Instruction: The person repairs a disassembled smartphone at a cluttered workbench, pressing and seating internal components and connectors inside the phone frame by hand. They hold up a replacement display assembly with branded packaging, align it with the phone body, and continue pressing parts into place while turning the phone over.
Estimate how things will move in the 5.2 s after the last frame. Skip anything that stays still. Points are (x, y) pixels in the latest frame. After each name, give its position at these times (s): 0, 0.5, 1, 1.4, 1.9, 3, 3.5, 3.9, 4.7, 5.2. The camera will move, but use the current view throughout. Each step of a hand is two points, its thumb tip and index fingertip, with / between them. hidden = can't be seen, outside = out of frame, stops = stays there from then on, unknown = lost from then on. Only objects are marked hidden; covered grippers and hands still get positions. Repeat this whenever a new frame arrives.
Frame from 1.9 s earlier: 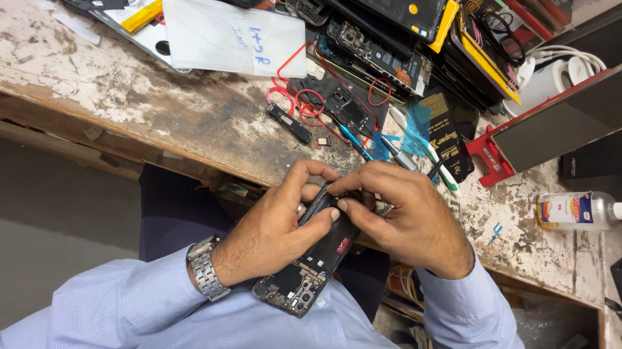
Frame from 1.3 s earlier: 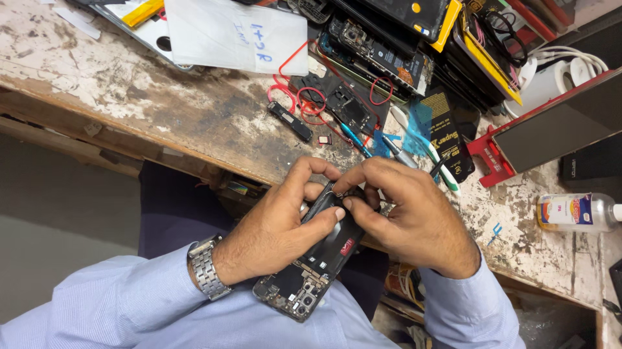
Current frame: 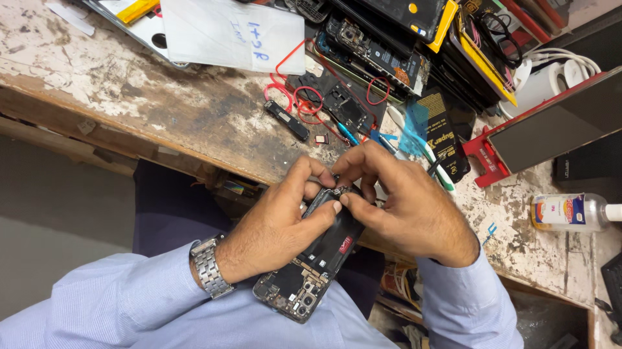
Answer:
opened black smartphone with branded screen film: (316, 254) (314, 254) (319, 257) (327, 259) (331, 254) (322, 252) (316, 247) (314, 241) (344, 244) (439, 222)
left hand: (333, 210)/(328, 180) (332, 205)/(327, 180) (337, 205)/(333, 186) (344, 206)/(339, 190) (349, 202)/(343, 181) (339, 203)/(335, 176) (334, 199)/(332, 170) (332, 198)/(332, 164) (365, 203)/(363, 170) (442, 173)/(438, 152)
right hand: (344, 199)/(338, 169) (344, 198)/(339, 166) (352, 201)/(348, 170) (356, 201)/(355, 174) (361, 195)/(364, 168) (354, 200)/(353, 171) (349, 193)/(355, 171) (345, 188)/(350, 165) (385, 187)/(378, 171) (490, 169)/(493, 151)

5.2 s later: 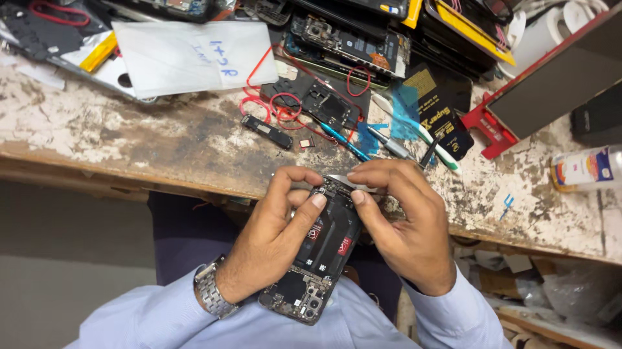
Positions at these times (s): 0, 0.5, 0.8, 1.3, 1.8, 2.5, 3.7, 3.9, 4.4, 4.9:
opened black smartphone with branded screen film: (317, 251) (355, 239) (357, 227) (363, 222) (373, 223) (377, 224) (380, 220) (376, 221) (380, 226) (387, 232)
left hand: (320, 202)/(320, 180) (358, 193)/(362, 166) (362, 185)/(363, 159) (368, 185)/(370, 161) (377, 184)/(377, 166) (383, 190)/(384, 167) (386, 189)/(387, 175) (382, 189)/(382, 177) (387, 192)/(385, 184) (394, 197)/(394, 185)
right hand: (358, 194)/(357, 177) (383, 190)/(382, 174) (385, 181)/(387, 165) (387, 184)/(395, 171) (396, 189)/(402, 177) (400, 192)/(407, 180) (402, 191)/(407, 177) (397, 192)/(402, 178) (401, 198)/(407, 184) (408, 203)/(414, 188)

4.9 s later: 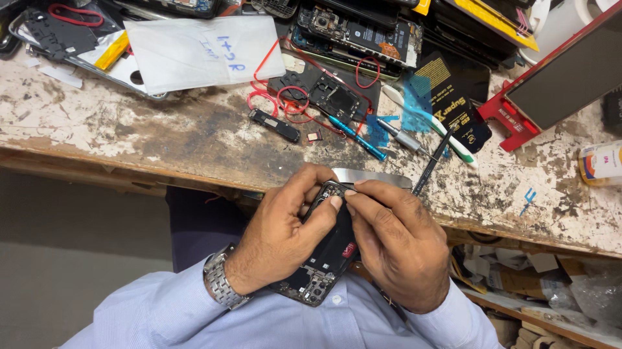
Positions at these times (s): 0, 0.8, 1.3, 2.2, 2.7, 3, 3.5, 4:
opened black smartphone with branded screen film: (324, 245) (322, 240) (299, 234) (312, 172) (318, 167) (304, 164) (292, 164) (304, 167)
left hand: (336, 203)/(338, 187) (295, 189)/(344, 183) (277, 188)/(321, 175) (261, 143)/(283, 92) (275, 143)/(291, 91) (257, 143)/(275, 88) (230, 146)/(252, 88) (249, 153)/(269, 94)
right hand: (352, 210)/(353, 192) (341, 200)/(350, 181) (315, 194)/(328, 169) (344, 214)/(346, 182) (361, 189)/(356, 170) (344, 184)/(341, 168) (343, 195)/(334, 179) (349, 191)/(342, 175)

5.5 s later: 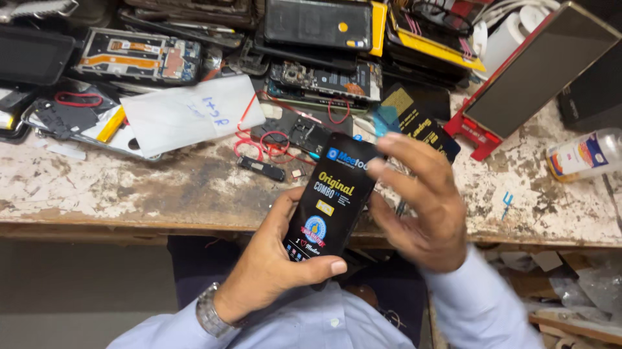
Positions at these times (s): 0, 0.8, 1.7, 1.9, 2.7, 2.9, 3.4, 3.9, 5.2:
opened black smartphone with branded screen film: (328, 203) (344, 171) (334, 135) (337, 119) (323, 110) (321, 111) (320, 114) stops
left hand: (340, 266)/(322, 190) (357, 230)/(318, 136) (333, 179)/(304, 93) (336, 157)/(308, 79) (319, 143)/(296, 69) (316, 146)/(293, 72) (315, 150)/(291, 74) stops
right hand: (371, 190)/(376, 164) (379, 189)/(369, 175) (365, 156)/(353, 133) (366, 139)/(356, 120) (351, 129)/(343, 112) (349, 131)/(342, 113) (348, 133)/(338, 114) stops

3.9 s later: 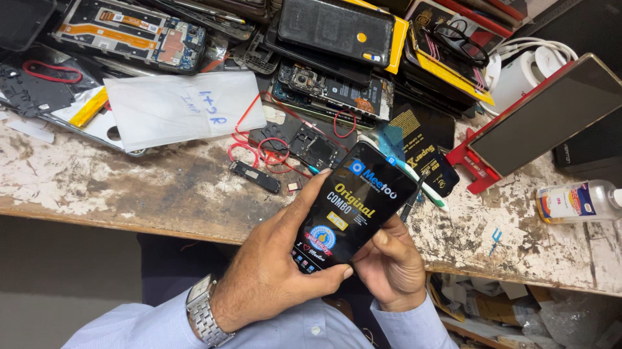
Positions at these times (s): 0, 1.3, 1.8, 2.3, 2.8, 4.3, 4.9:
opened black smartphone with branded screen film: (350, 211) (349, 215) (348, 219) (348, 223) (348, 222) (366, 302) (361, 301)
left hand: (343, 275)/(323, 164) (341, 281)/(322, 169) (340, 286)/(320, 173) (340, 292)/(319, 176) (341, 291)/(319, 174) outside/(342, 263) outside/(333, 261)
right hand: (378, 234)/(370, 205) (378, 238)/(369, 208) (377, 242)/(368, 211) (377, 246)/(368, 216) (377, 246)/(369, 214) (399, 317)/(387, 279) (393, 315)/(380, 279)

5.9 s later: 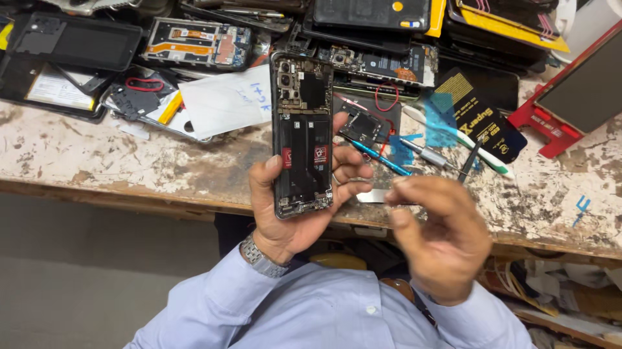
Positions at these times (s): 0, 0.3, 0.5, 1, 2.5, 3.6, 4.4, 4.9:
opened black smartphone with branded screen film: (303, 137) (299, 134) (300, 135) (304, 114) (321, 111) (325, 116) (304, 123) (303, 145)
left hand: (274, 156)/(341, 118) (293, 147)/(337, 111) (296, 139)/(337, 106) (289, 108)/(338, 91) (297, 97)/(354, 90) (275, 101)/(346, 92) (261, 110)/(322, 103) (259, 126)/(322, 122)
right hand: (392, 209)/(400, 186) (372, 198)/(378, 187) (364, 197)/(371, 186) (349, 171)/(354, 156) (355, 172)/(354, 157) (356, 145)/(363, 109) (303, 138)/(306, 99) (288, 162)/(291, 122)

